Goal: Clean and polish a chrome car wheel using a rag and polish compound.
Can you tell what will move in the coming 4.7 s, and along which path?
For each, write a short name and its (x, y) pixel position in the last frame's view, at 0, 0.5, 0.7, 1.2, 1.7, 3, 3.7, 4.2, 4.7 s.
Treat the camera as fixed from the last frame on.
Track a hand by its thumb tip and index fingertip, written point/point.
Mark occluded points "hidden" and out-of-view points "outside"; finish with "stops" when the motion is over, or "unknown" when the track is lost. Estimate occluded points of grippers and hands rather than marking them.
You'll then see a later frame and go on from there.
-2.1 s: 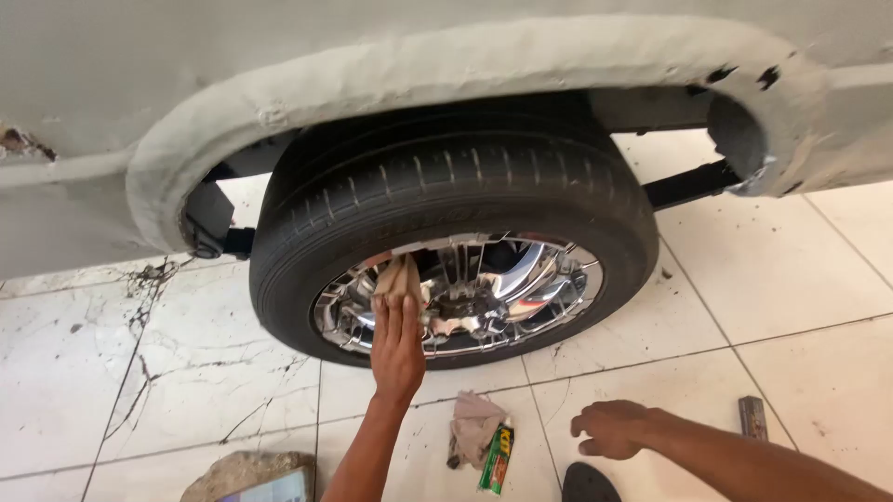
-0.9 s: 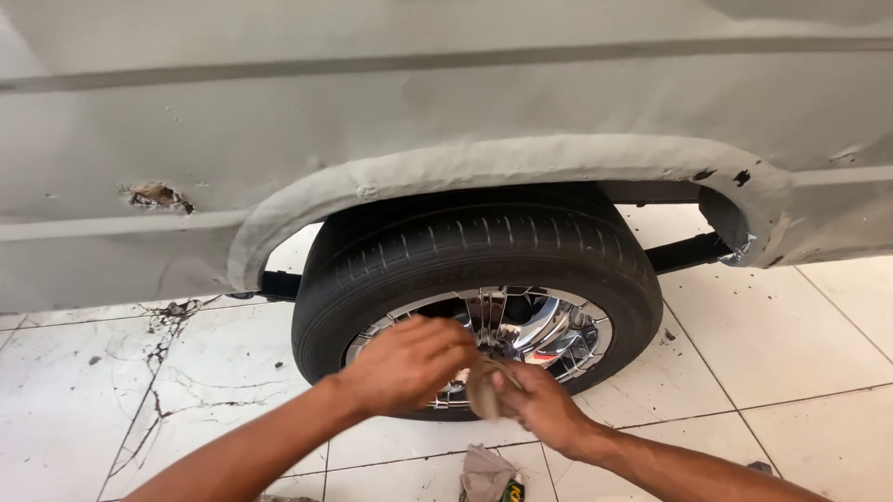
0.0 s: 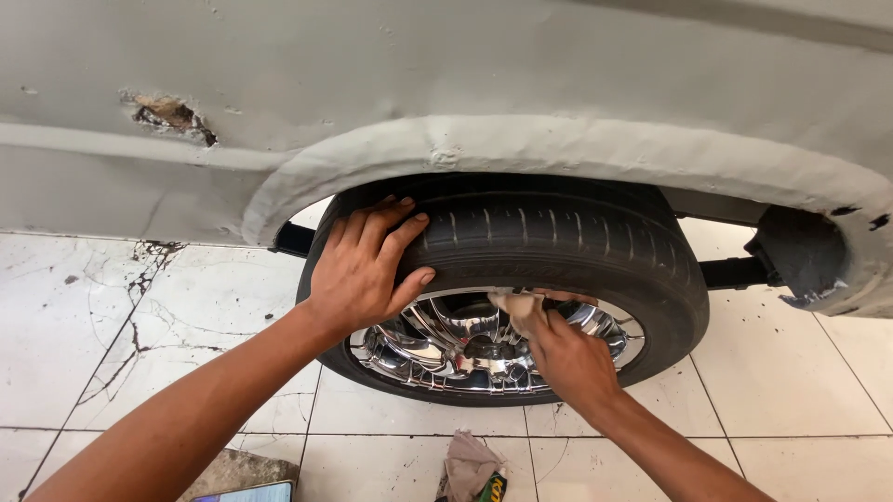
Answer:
small beige polishing rag: (519, 308) (510, 297) (496, 327) (494, 340) (498, 327) (559, 468) (546, 446) (546, 442) (542, 450)
left hand: (431, 273)/(420, 216) (428, 271)/(420, 214) (429, 268)/(421, 214) (425, 268)/(418, 210) (424, 264)/(418, 208) (423, 261)/(416, 207) (432, 259)/(426, 207) (423, 257)/(416, 208) (418, 255)/(408, 204)
right hand: (531, 330)/(527, 301) (548, 309)/(526, 293) (548, 324)/(507, 311) (549, 335)/(514, 324) (552, 331)/(518, 316) (575, 479)/(566, 474) (574, 452)/(547, 445) (569, 448)/(548, 440) (570, 453)/(541, 445)

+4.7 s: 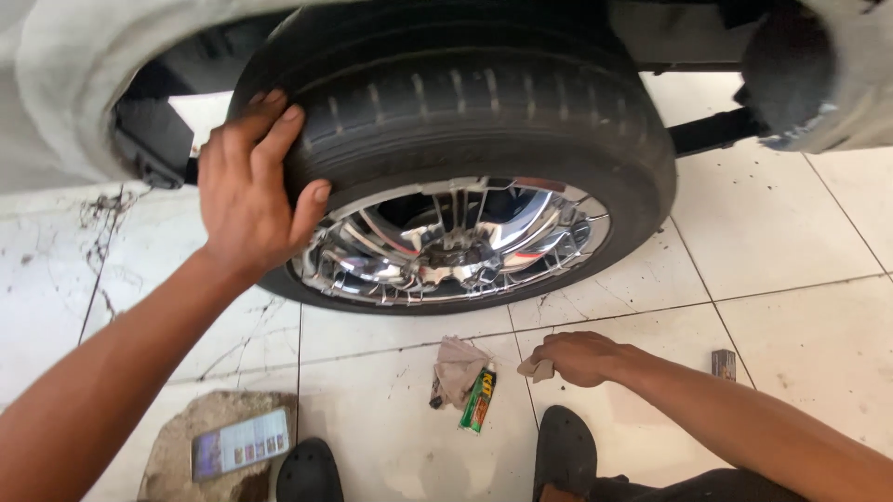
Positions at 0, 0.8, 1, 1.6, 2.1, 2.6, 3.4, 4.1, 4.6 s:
small beige polishing rag: (536, 367) (546, 362) (547, 361) (547, 362) (548, 363) (491, 364) (416, 301) (353, 248) (389, 285)
left hand: (326, 174)/(289, 106) (341, 178)/(314, 117) (339, 180)/(311, 117) (337, 172)/(302, 114) (336, 175)/(301, 119) (338, 177)/(299, 110) (344, 176)/(306, 106) (338, 174)/(295, 106) (333, 175)/(295, 99)
right hand: (564, 366)/(536, 362) (579, 358)/(547, 356) (579, 357)/(551, 355) (581, 354)/(550, 356) (582, 355)/(551, 357) (506, 351)/(504, 349) (357, 283)/(346, 244) (370, 289)/(348, 251) (355, 286)/(345, 247)

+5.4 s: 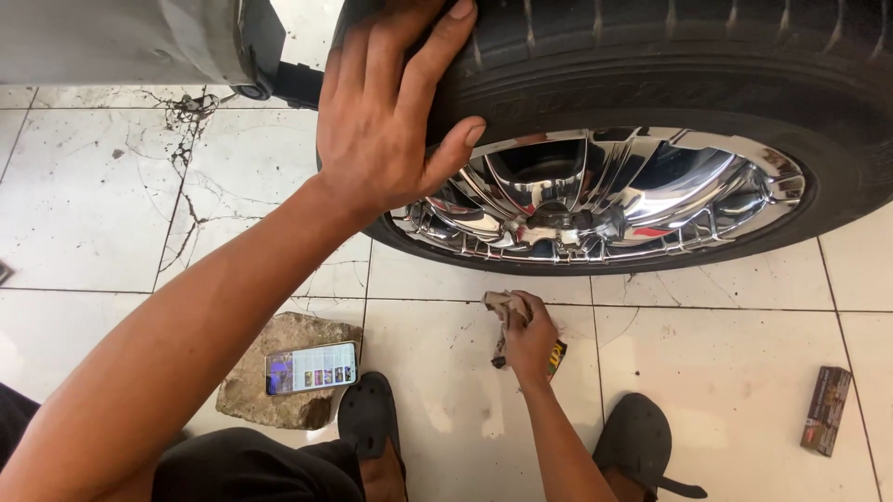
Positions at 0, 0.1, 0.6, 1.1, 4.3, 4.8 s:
small beige polishing rag: (505, 305) (501, 313) (522, 272) (518, 267) (495, 267) (496, 273)
left hand: (467, 123)/(453, 21) (465, 124)/(453, 23) (485, 126)/(472, 22) (490, 124)/(465, 25) unknown
right hand: (513, 305)/(517, 291) (509, 307)/(508, 304) (518, 271)/(531, 249) (505, 281)/(519, 254) (500, 253)/(509, 238) (504, 255)/(513, 239)

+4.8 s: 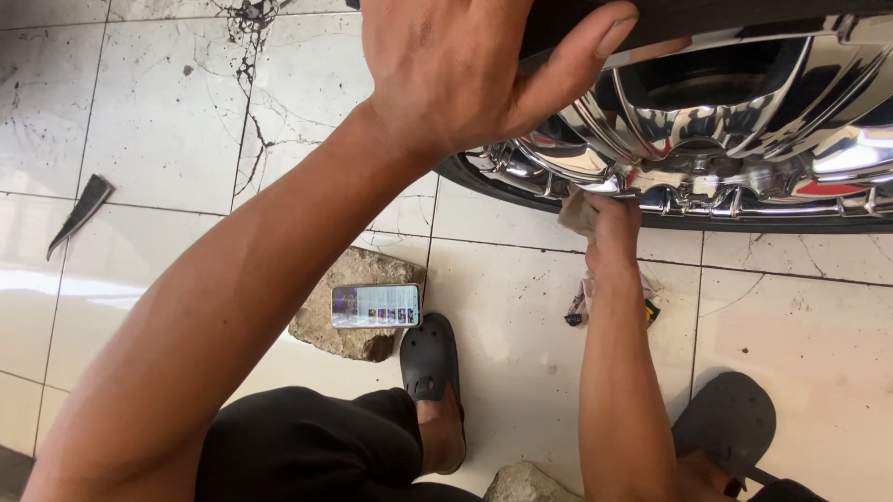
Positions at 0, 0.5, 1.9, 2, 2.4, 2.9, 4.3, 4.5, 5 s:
small beige polishing rag: (578, 212) (591, 223) outside outside outside outside outside outside (886, 222)
right hand: (591, 191)/(604, 171) (606, 203)/(611, 189) outside outside outside outside outside outside (806, 243)/(890, 210)

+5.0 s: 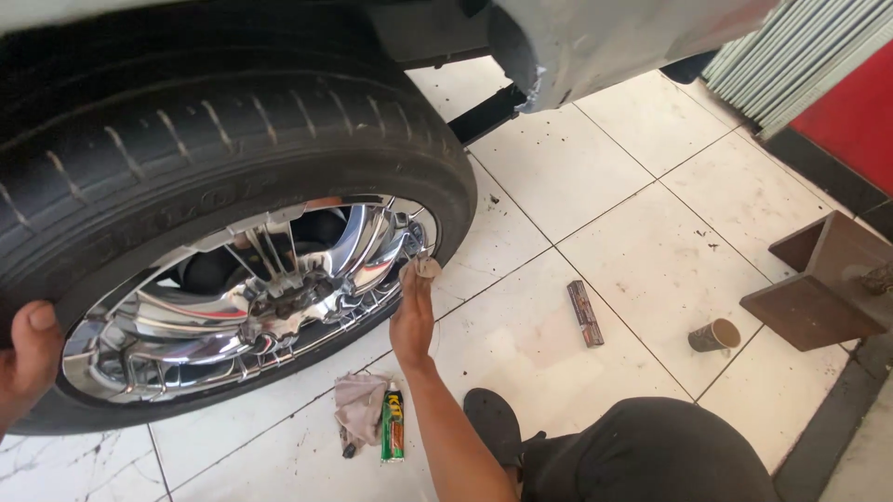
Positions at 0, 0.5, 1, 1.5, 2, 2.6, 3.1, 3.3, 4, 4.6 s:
small beige polishing rag: (424, 269) (361, 224) (416, 276) (338, 221) (412, 267) (418, 214) (418, 230) (421, 218) (412, 253) (379, 297)
left hand: (54, 329)/(56, 342) (11, 313)/outside (24, 308)/outside (20, 300)/outside (36, 291)/outside (54, 287)/outside (54, 287)/outside (49, 290)/outside (26, 309)/outside (8, 309)/outside
right hand: (410, 298)/(415, 265) (340, 257)/(353, 216) (375, 308)/(414, 267) (322, 269)/(321, 215) (390, 290)/(425, 248) (388, 251)/(399, 215) (378, 270)/(421, 227) (381, 257)/(416, 217) (382, 287)/(424, 238) (371, 319)/(406, 274)

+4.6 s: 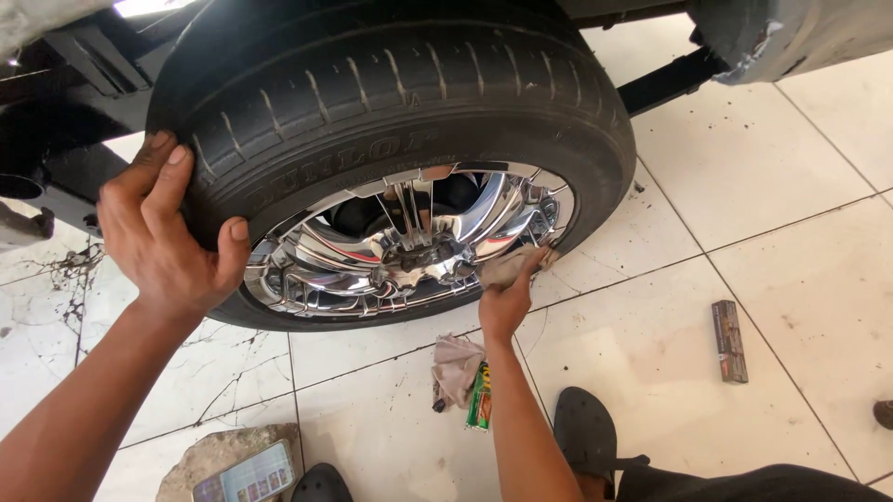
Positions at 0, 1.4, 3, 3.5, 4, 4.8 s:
small beige polishing rag: (513, 265) (549, 262) (497, 265) (498, 254) (436, 302) (454, 291)
left hand: (237, 208)/(179, 148) (229, 211)/(168, 146) (256, 195)/(167, 138) (254, 195)/(165, 128) (268, 210)/(202, 147) (272, 213)/(209, 154)
right hand: (500, 285)/(547, 248) (552, 258)/(560, 263) (468, 308)/(470, 312) (455, 270)/(458, 277) (441, 293)/(441, 302) (446, 288)/(441, 301)

